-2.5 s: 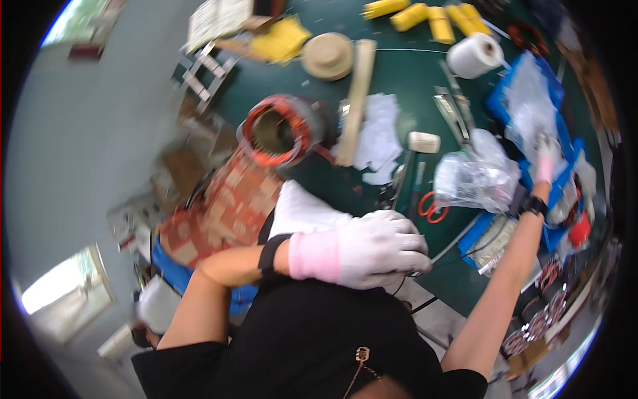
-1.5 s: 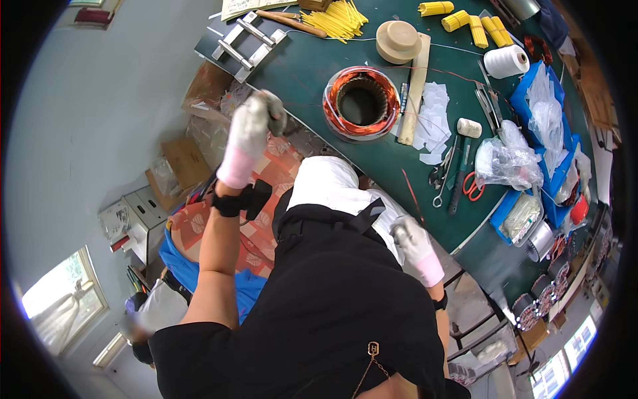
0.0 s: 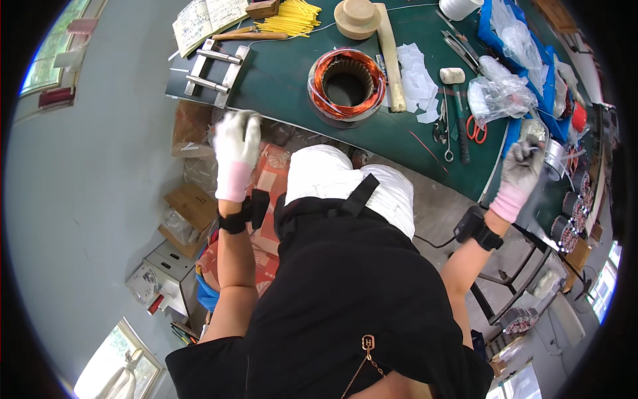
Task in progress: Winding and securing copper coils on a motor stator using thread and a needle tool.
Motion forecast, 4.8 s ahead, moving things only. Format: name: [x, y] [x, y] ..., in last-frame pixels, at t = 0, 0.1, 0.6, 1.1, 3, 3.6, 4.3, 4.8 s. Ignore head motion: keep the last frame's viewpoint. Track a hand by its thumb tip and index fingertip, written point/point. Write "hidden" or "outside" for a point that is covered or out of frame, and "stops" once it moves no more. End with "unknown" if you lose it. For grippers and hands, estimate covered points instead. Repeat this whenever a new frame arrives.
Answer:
white insulating sleeves: [533, 150] [513, 146] [440, 137] [502, 126] [471, 60] [391, 78] [457, 55] [476, 22]
left hand: [251, 118]/[253, 116] [252, 115]/[252, 109] [312, 122]/[301, 105] [385, 86]/[390, 75] [442, 75]/[436, 72] [378, 53]/[387, 35] [330, 63]/[331, 54] [426, 31]/[426, 26]
right hand: [543, 154]/[540, 144] [522, 147]/[516, 139] [424, 142]/[412, 142] [490, 123]/[483, 116] [470, 58]/[463, 55] [395, 75]/[391, 69] [431, 63]/[418, 62] [469, 34]/[453, 27]

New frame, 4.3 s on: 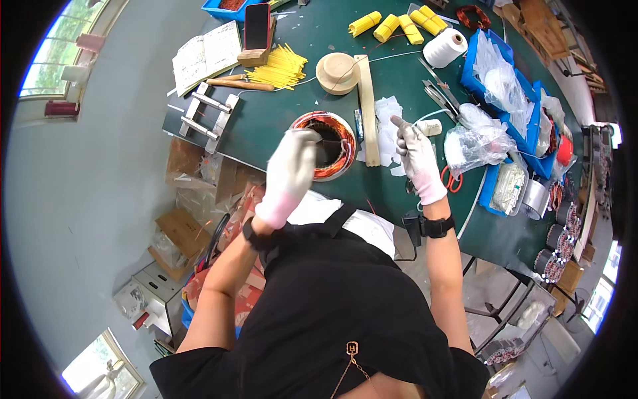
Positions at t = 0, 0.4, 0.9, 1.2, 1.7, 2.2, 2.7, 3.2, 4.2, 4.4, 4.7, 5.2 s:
clear plastic bag: [477, 146] [477, 146] [477, 146] [477, 146] [477, 146] [477, 146] [477, 146] [477, 146] [462, 126] [451, 142] [459, 161] [444, 155]
white insulating sleeves: [424, 119] [442, 87] [476, 85] [475, 82] [443, 69] [436, 82] [412, 78] [401, 93] [378, 123] stops
left hand: [294, 143]/[297, 131] [395, 95]/[396, 89] [417, 100]/[421, 91] [416, 100]/[421, 90] [382, 106]/[377, 102] [392, 105]/[388, 102] [353, 113]/[348, 111] [351, 79]/[351, 64] [465, 142]/[452, 119] [450, 130]/[428, 102] [447, 164]/[440, 150] [446, 141]/[438, 129]
right hand: [400, 125]/[391, 121] [438, 95]/[424, 87] [462, 87]/[440, 86] [461, 86]/[439, 86] [429, 83]/[414, 85] [412, 89]/[401, 89] [387, 98]/[381, 98] [333, 107]/[335, 106] [467, 158]/[464, 160] [456, 171]/[456, 172] [461, 173]/[466, 170] [458, 174]/[472, 162]

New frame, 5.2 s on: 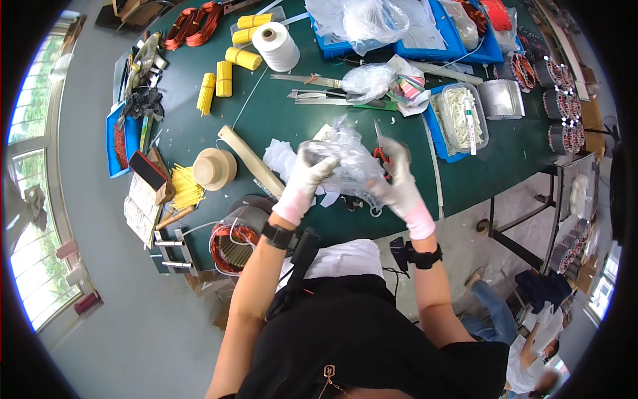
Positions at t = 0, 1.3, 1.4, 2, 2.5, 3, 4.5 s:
clear plastic bag: [347, 166] [325, 150] [321, 147] [325, 9] [324, 9] [322, 24] [322, 24]
left hand: [331, 159]/[323, 144] [291, 136]/[306, 139] [291, 133]/[309, 135] [281, 141]/[282, 127] [353, 221]/[356, 202] [280, 316]/[291, 284] [198, 322]/[198, 316]
right hand: [373, 175]/[382, 147] [369, 150]/[362, 143] [368, 150]/[357, 148] [339, 34]/[354, 9] [328, 32]/[332, 9] [350, 20]/[352, 21] [165, 283]/[155, 270]

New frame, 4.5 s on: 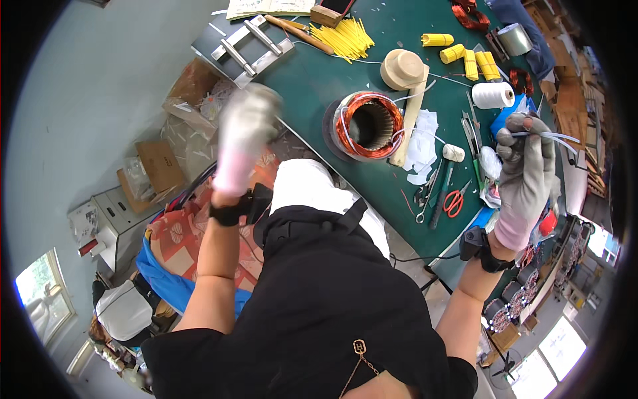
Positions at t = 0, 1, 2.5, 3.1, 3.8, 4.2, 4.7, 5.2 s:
white insulating sleeves: [546, 136] [505, 145] [477, 156] [394, 150] [341, 131] [397, 69] [403, 32] [385, 42]
left hand: [271, 122]/[284, 117] [341, 152]/[350, 145] [428, 147]/[425, 142] [351, 141]/[347, 135] [327, 117]/[334, 124] [332, 93]/[338, 89] [372, 69]/[372, 58] [363, 80]/[366, 69]
right hand: [535, 138]/[526, 118] [494, 145]/[488, 127] [470, 153]/[469, 141] [386, 148]/[385, 134] [345, 134]/[344, 126] [392, 80]/[382, 74] [403, 35]/[388, 30] [385, 54]/[385, 50]

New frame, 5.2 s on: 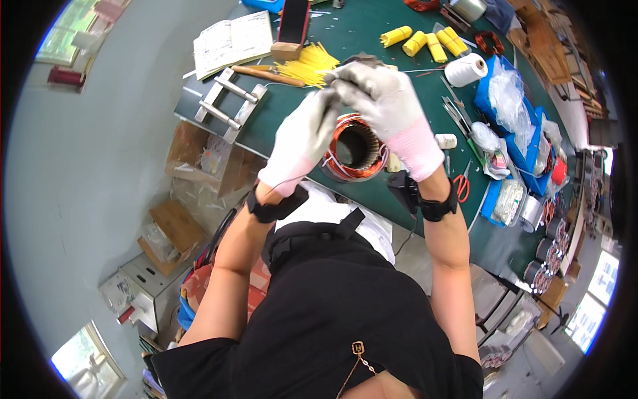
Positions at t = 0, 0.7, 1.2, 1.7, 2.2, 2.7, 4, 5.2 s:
white thread spool: [466, 70] [466, 70] [466, 70] [466, 70] [466, 70] [466, 70] [511, 227] [503, 247]
white insulating sleeves: [337, 76] [294, 136] [308, 157] stops
left hand: [331, 113]/[332, 101] [311, 152]/[308, 130] [310, 192]/[312, 190] [426, 182]/[443, 171] [476, 246]/[495, 237] [476, 155]/[481, 153] [494, 211]/[492, 209] [499, 291]/[502, 285]
right hand: [340, 88]/[340, 82] [306, 146]/[307, 143] [366, 231]/[360, 224] [424, 243]/[419, 245] [463, 253]/[457, 261] [530, 131]/[525, 126] [517, 267]/[530, 250] [516, 249]/[530, 238]

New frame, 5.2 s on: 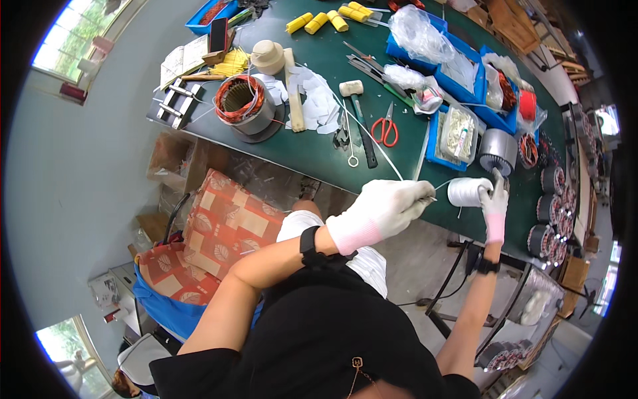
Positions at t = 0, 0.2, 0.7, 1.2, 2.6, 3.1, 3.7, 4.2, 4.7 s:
left hand: [424, 202]/[429, 193] [448, 157]/[449, 151] [373, 51]/[375, 52] [465, 186]/[471, 173] [95, 221]/[95, 219] [100, 261]/[95, 255] [299, 205]/[300, 204] [366, 198]/[366, 176] [335, 195]/[335, 194]
right hand: [481, 183]/[497, 163] [452, 170]/[440, 167] [560, 152]/[554, 167] [452, 170]/[451, 165] unknown

